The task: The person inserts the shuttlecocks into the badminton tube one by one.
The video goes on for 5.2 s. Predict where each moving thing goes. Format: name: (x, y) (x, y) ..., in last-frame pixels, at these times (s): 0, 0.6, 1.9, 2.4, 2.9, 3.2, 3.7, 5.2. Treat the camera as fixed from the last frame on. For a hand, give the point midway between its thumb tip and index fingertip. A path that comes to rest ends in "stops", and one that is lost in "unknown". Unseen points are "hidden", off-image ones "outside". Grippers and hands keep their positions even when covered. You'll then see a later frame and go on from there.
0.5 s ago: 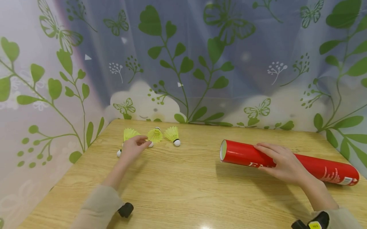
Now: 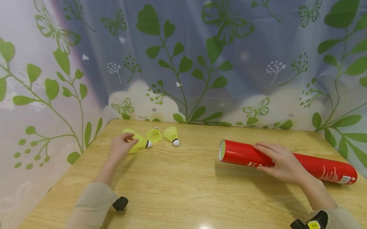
yellow shuttlecock: (132, 149) (130, 150) (131, 153) (132, 158) (139, 162) (145, 154) (161, 148) (213, 146)
left hand: (139, 136) (133, 141) (136, 143) (135, 147) (139, 149) (143, 147) (157, 142) (204, 141)

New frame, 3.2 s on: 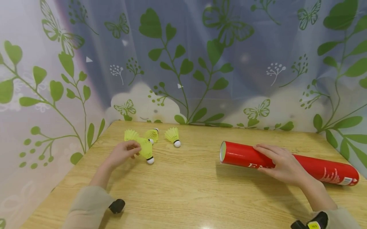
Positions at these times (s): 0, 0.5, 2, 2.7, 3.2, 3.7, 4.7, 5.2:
yellow shuttlecock: (147, 153) (162, 147) (213, 145) (220, 145) (222, 147) (224, 145) stops
left hand: (144, 147) (158, 143) (205, 142) (213, 147) (217, 153) (218, 150) (222, 150) (223, 151)

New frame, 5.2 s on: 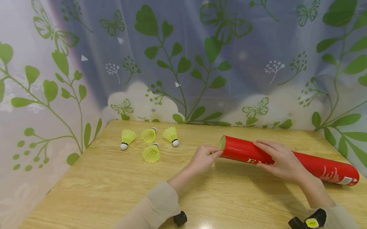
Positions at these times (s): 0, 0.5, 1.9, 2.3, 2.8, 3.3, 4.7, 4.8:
yellow shuttlecock: (151, 153) (151, 153) (153, 153) (153, 153) (153, 151) (163, 150) (189, 148) (192, 149)
left hand: (221, 150) (208, 145) (155, 146) (154, 146) (153, 146) (160, 146) (185, 146) (187, 146)

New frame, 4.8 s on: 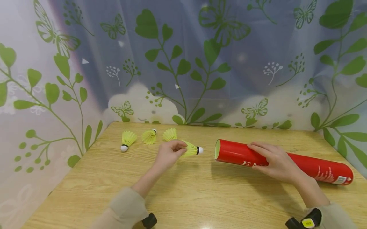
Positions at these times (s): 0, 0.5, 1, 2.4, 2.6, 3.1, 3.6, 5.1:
yellow shuttlecock: (192, 149) (203, 149) (212, 151) (216, 150) (216, 150) (216, 150) (218, 149) (220, 146)
left hand: (187, 147) (199, 145) (207, 146) (213, 147) (212, 147) (213, 147) (217, 148) (219, 149)

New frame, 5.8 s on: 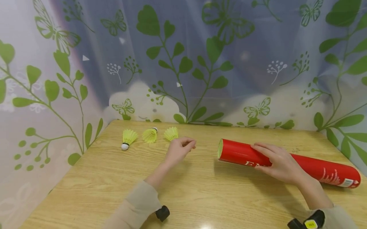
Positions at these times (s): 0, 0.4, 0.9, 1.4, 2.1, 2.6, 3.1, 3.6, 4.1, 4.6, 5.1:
yellow shuttlecock: (150, 135) (150, 135) (152, 135) (152, 135) (149, 137) (147, 132) (155, 129) (176, 135) (193, 145) (205, 149) (214, 151)
left hand: (196, 141) (172, 135) (154, 129) (151, 128) (150, 130) (147, 126) (154, 125) (173, 133) (188, 141) (200, 145) (210, 145)

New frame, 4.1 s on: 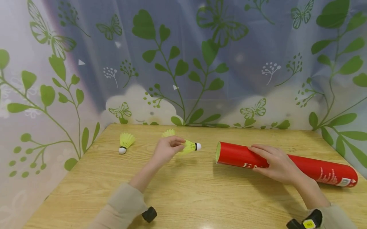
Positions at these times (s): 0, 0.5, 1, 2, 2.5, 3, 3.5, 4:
yellow shuttlecock: (190, 147) (203, 151) (211, 152) (213, 151) (214, 151) (216, 149) (218, 149) (219, 146)
left hand: (185, 143) (197, 147) (207, 147) (209, 143) (212, 144) (212, 145) (216, 148) (218, 148)

